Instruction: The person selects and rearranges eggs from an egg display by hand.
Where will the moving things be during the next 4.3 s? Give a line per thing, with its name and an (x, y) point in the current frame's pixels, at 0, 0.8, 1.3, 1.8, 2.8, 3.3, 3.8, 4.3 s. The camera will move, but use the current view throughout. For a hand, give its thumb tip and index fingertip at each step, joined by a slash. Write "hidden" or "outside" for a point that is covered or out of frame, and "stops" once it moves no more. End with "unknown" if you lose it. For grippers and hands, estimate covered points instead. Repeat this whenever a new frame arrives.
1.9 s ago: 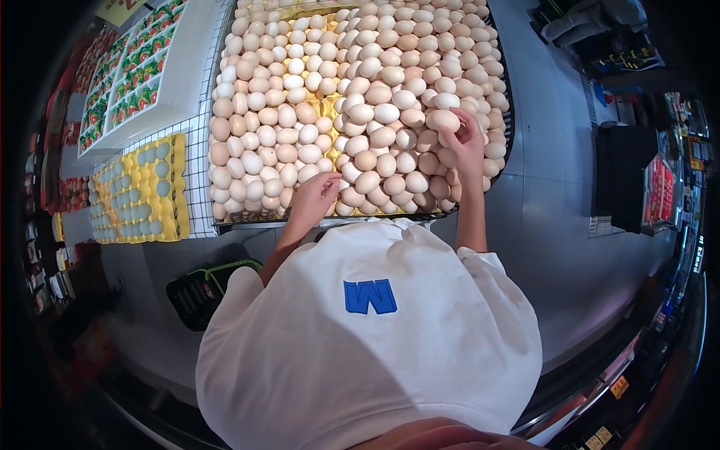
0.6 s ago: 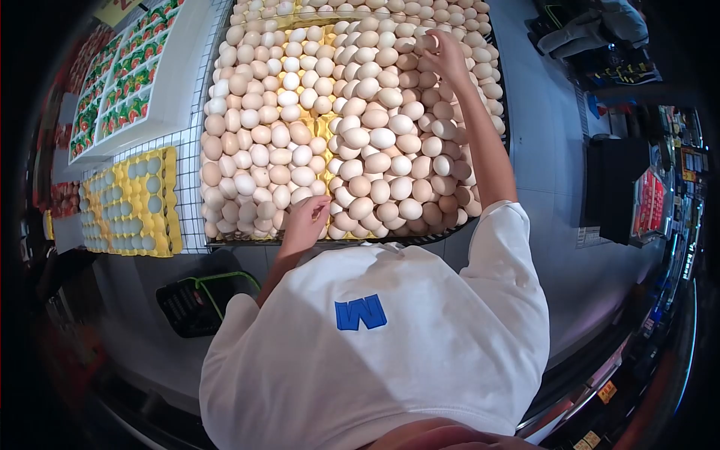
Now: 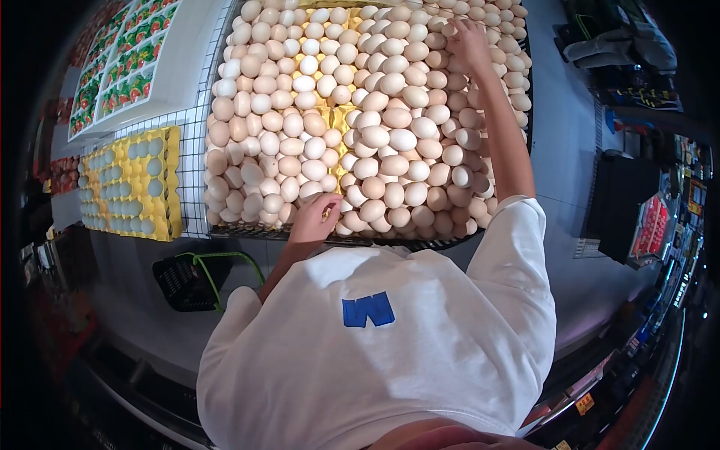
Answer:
light brown egg: (315, 124) (315, 124) (315, 110) (434, 21) (466, 44) (451, 51) hidden hidden
right hand: (450, 38)/(449, 19) (327, 128)/(330, 114) (314, 125)/(323, 103) (437, 26)/(430, 7) (456, 54)/(460, 37) (443, 51)/(447, 36) (293, 129)/(301, 115) (293, 126)/(298, 100)

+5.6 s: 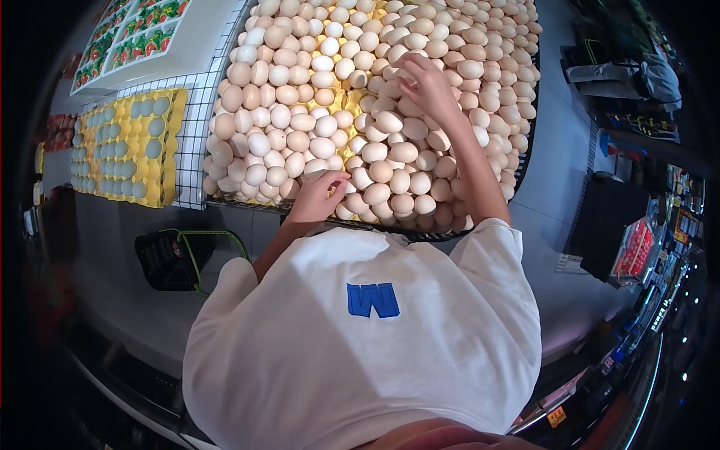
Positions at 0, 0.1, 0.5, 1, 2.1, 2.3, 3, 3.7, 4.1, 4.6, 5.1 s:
white egg: (326, 126) (326, 126) (323, 128) (438, 77) (451, 115) hidden hidden hidden hidden hidden hidden
cream egg: (323, 147) (323, 147) (323, 147) (323, 147) (323, 147) (323, 147) (319, 147) (454, 121) (494, 108) (447, 95) (448, 62)
right hand: (399, 81)/(397, 68) (362, 97)/(358, 85) (329, 136)/(313, 127) (432, 88)/(437, 67) (451, 116)/(454, 104) (414, 135)/(416, 126) (320, 155)/(321, 143) (457, 123)/(461, 107) (494, 109)/(502, 95) (446, 105)/(448, 85) (449, 71)/(449, 52)

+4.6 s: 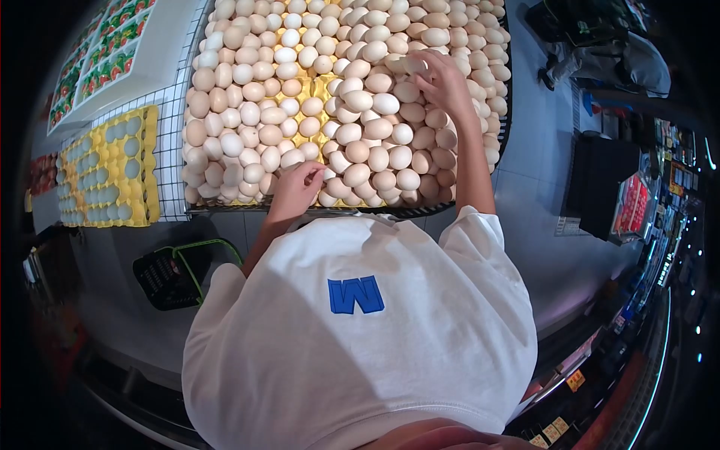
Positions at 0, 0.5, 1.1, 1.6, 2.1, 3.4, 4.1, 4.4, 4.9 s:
cream egg: (413, 64) (410, 32) (397, 42) hidden hidden hidden hidden hidden hidden
peach egg: (273, 115) (273, 115) (273, 115) (273, 115) (264, 107) (388, 63) hidden hidden hidden
light brown egg: (270, 134) (270, 134) (270, 134) (270, 134) (270, 134) (270, 134) (272, 127) (372, 77) (382, 63)
right hand: (414, 75)/(412, 54) (412, 41)/(410, 22) (404, 41)/(405, 26) (285, 126)/(276, 114) (276, 122)/(261, 110) (379, 63)/(381, 50) (277, 141)/(271, 116) (372, 86)/(377, 66) (376, 73)/(380, 55)

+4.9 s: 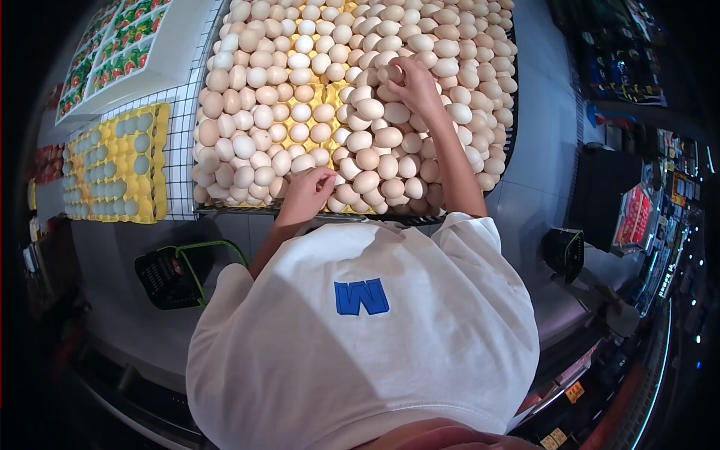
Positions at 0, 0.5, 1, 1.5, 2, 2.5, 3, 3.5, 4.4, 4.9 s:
off-white egg: (281, 162) (281, 162) (281, 162) (303, 163) (407, 129) (373, 129) (390, 148) (405, 150) (404, 155) (417, 129)
left hand: (335, 179)/(333, 174) (334, 180)/(335, 175) (336, 183)/(335, 183) (341, 195)/(335, 196) (341, 191)/(337, 188) stops
right hand: (388, 83)/(393, 65) (392, 84)/(394, 66) (323, 133)/(316, 120) (313, 173)/(297, 158) (410, 140)/(415, 119) (376, 143)/(375, 123) (388, 161)/(395, 141) (404, 162)/(413, 144) (402, 166)/(410, 147) (416, 138)/(426, 121)

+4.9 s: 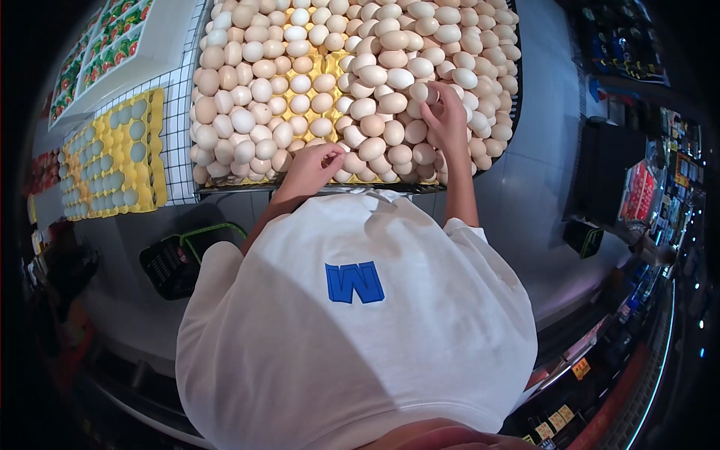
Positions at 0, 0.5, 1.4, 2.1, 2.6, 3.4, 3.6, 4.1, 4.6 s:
off-white egg: (422, 92) (420, 90) (417, 103) (360, 99) (359, 96) (359, 97) (358, 96) (362, 95) (441, 112)
left hand: (344, 158)/(344, 155) (338, 165)/(339, 162) (280, 185)/(285, 180) (277, 183)/(283, 176) stops
right hand: (422, 103)/(431, 85) (419, 99)/(428, 78) (419, 108)/(438, 96) (363, 104)/(374, 85) (362, 105)/(365, 86) (360, 104)/(364, 82) (352, 103)/(358, 85) (361, 98)/(372, 83) (451, 111)/(461, 103)

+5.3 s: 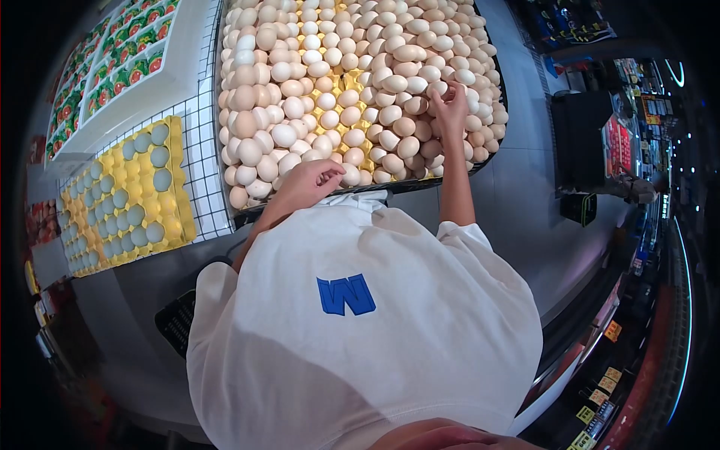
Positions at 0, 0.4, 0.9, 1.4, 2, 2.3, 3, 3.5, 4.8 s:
off-white egg: (440, 89) (443, 90) (460, 120) (451, 120) (427, 111) (425, 111) (424, 111) (424, 111) (430, 111)
left hand: (338, 181)/(340, 173) (338, 182)/(341, 174) (412, 114)/(413, 102) (420, 112)/(420, 95) (412, 111)/(410, 92) (408, 109)/(407, 91) (403, 107)/(404, 93) (406, 110)/(411, 90) (405, 111)/(410, 89)
right hand: (432, 90)/(446, 82) (435, 93)/(447, 81) (454, 120)/(467, 111) (445, 122)/(458, 113) (418, 117)/(432, 104) (417, 117)/(429, 108) (416, 117)/(428, 109) (419, 115)/(430, 107) (424, 116)/(438, 107)

